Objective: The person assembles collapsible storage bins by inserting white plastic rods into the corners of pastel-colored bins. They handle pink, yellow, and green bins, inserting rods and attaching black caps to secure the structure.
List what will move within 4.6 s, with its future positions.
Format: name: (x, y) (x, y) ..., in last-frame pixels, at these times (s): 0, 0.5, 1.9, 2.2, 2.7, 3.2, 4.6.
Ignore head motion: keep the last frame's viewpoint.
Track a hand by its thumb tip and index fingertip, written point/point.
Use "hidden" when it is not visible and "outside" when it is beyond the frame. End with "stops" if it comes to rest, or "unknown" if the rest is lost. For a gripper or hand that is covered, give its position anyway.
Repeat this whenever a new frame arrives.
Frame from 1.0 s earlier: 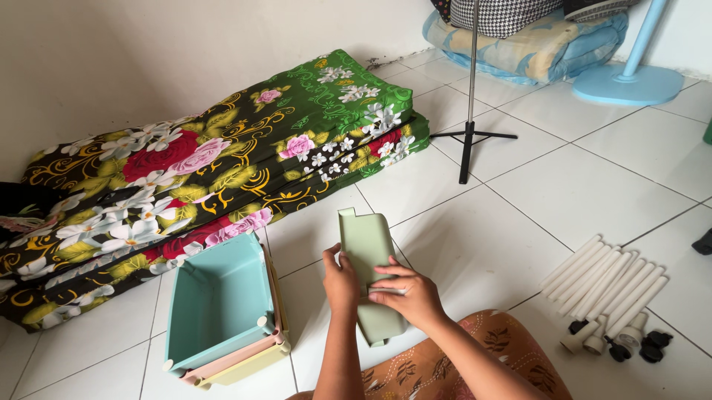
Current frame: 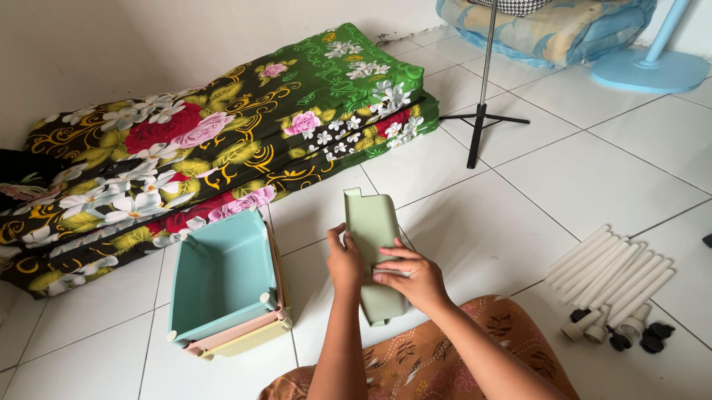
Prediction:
green plastic bin: (375, 253) (375, 254) (395, 259) (422, 275) (409, 270) (409, 273) (415, 272)
short white connector rod: (388, 272) (388, 270) (384, 291) (386, 312) (363, 265) (364, 271) hidden
left hand: (347, 234)/(342, 228) (347, 235)/(342, 229) (363, 236)/(366, 229) (388, 252)/(394, 242) (361, 265)/(343, 237) (378, 305)/(341, 243) (383, 246)/(356, 229)
right hand: (378, 279)/(378, 269) (378, 275)/(379, 265) (383, 305)/(373, 283) (388, 341)/(375, 257) (368, 298)/(364, 228) (391, 296)/(364, 232) (382, 293)/(365, 238)

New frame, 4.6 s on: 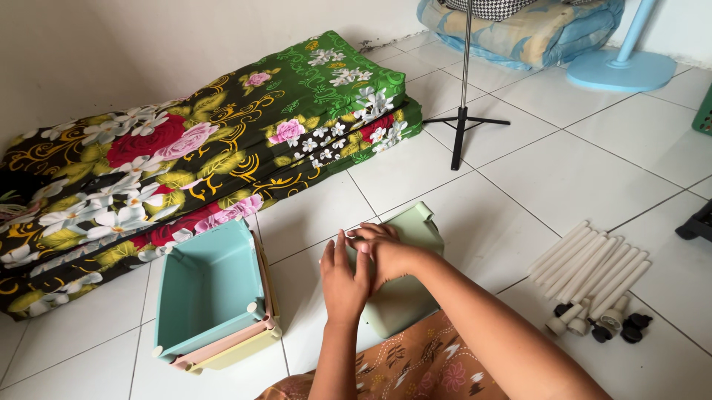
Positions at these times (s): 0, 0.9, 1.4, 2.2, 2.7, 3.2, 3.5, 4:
green plastic bin: (400, 272) (399, 274) (399, 274) (405, 275) (402, 281) (396, 305) stops
left hand: (365, 248)/(339, 232) (363, 250)/(337, 237) (360, 251)/(341, 241) (361, 253)/(348, 247) (393, 237)/(382, 228) (475, 231)/(465, 220) (542, 260)/(537, 242) (566, 294)/(569, 273)
right hand: (367, 294)/(349, 240) (365, 299)/(349, 240) (365, 297)/(349, 241) (370, 302)/(355, 243) (394, 276)/(386, 232) (465, 251)/(465, 221) (527, 280)/(539, 246) (604, 310)/(608, 294)

